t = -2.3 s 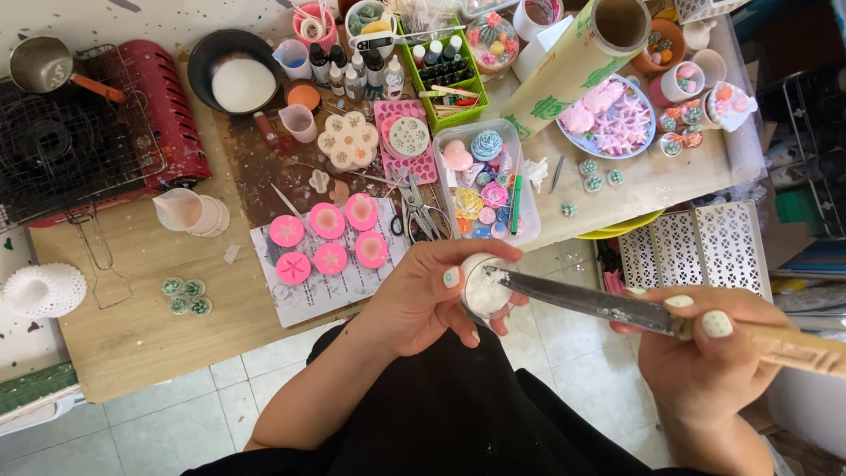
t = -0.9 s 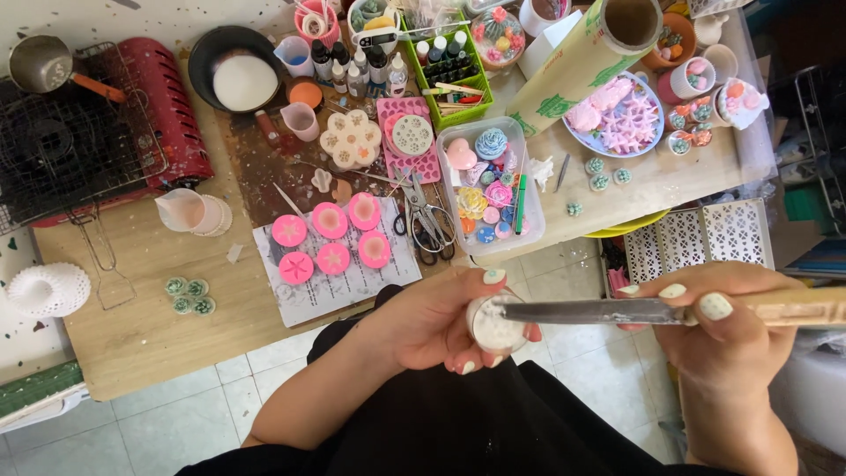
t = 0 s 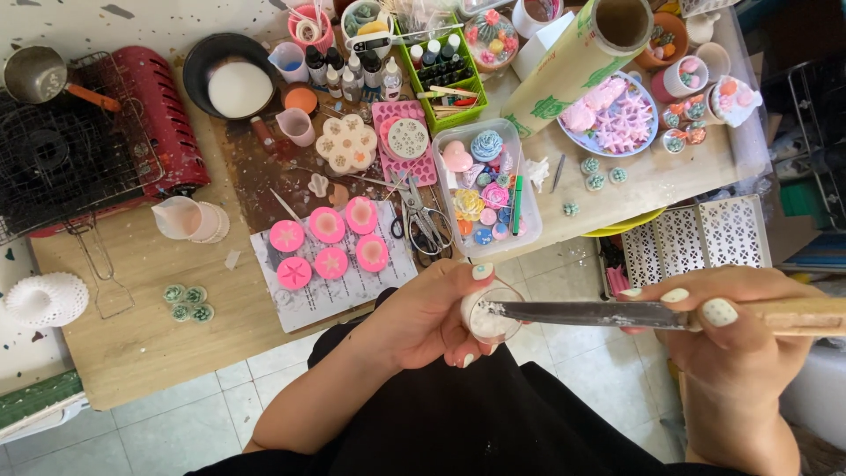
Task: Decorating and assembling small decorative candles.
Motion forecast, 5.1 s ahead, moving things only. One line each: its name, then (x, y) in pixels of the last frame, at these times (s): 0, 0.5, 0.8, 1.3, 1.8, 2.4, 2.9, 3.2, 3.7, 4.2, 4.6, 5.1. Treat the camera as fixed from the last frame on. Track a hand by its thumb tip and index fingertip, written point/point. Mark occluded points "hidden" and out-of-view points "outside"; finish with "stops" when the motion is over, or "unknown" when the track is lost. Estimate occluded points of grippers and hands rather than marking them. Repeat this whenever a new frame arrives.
small clear cup of white wax: (492, 312) (493, 301) (483, 290) (442, 269) (355, 237) (290, 234) (207, 187) (182, 168) (65, 73) (62, 62) (47, 38) (80, 20)
knife with wooden handle: (668, 316) (668, 312) (672, 314) (634, 280) (542, 217) (473, 200) (302, 226) (305, 205) (493, 186) (513, 199) (509, 194) (506, 205)
left hand: (487, 266)/(515, 314) (485, 261)/(516, 301) (469, 249)/(504, 289) (412, 227)/(468, 260) (316, 237)/(368, 201) (243, 240)/(298, 198) (155, 196)/(214, 154) (131, 171)/(186, 138) (70, 73)/(58, 60) (91, 76)/(69, 65) (66, 42)/(55, 43) (31, 7)/outside
right hand: (725, 307)/(684, 314) (731, 302)/(688, 311) (730, 306)/(687, 308) (670, 269)/(644, 273) (570, 197)/(545, 203) (494, 176)/(472, 178) (338, 282)/(331, 254) (346, 236)/(333, 206) (523, 179)/(506, 179) (547, 202)/(536, 202) (539, 199)/(523, 198) (535, 209)/(516, 204)

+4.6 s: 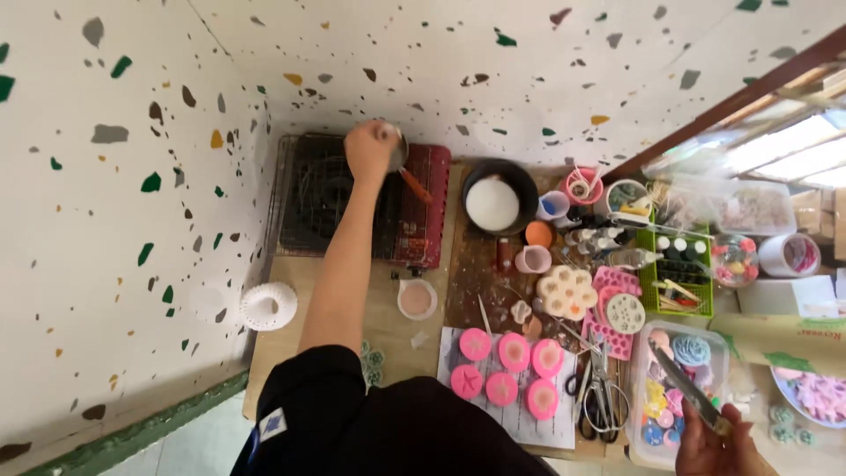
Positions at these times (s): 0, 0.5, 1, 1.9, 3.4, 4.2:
small clear cup of white wax: (389, 134) (468, 166) (492, 204) outside outside outside
knife with wooden handle: (706, 407) (724, 437) outside outside outside outside
left hand: (399, 141)/(390, 137) (448, 153)/(480, 153) (498, 220)/(483, 216) outside/(733, 449) outside outside
right hand: (748, 436)/(724, 422) (765, 462)/(740, 444) outside outside outside outside

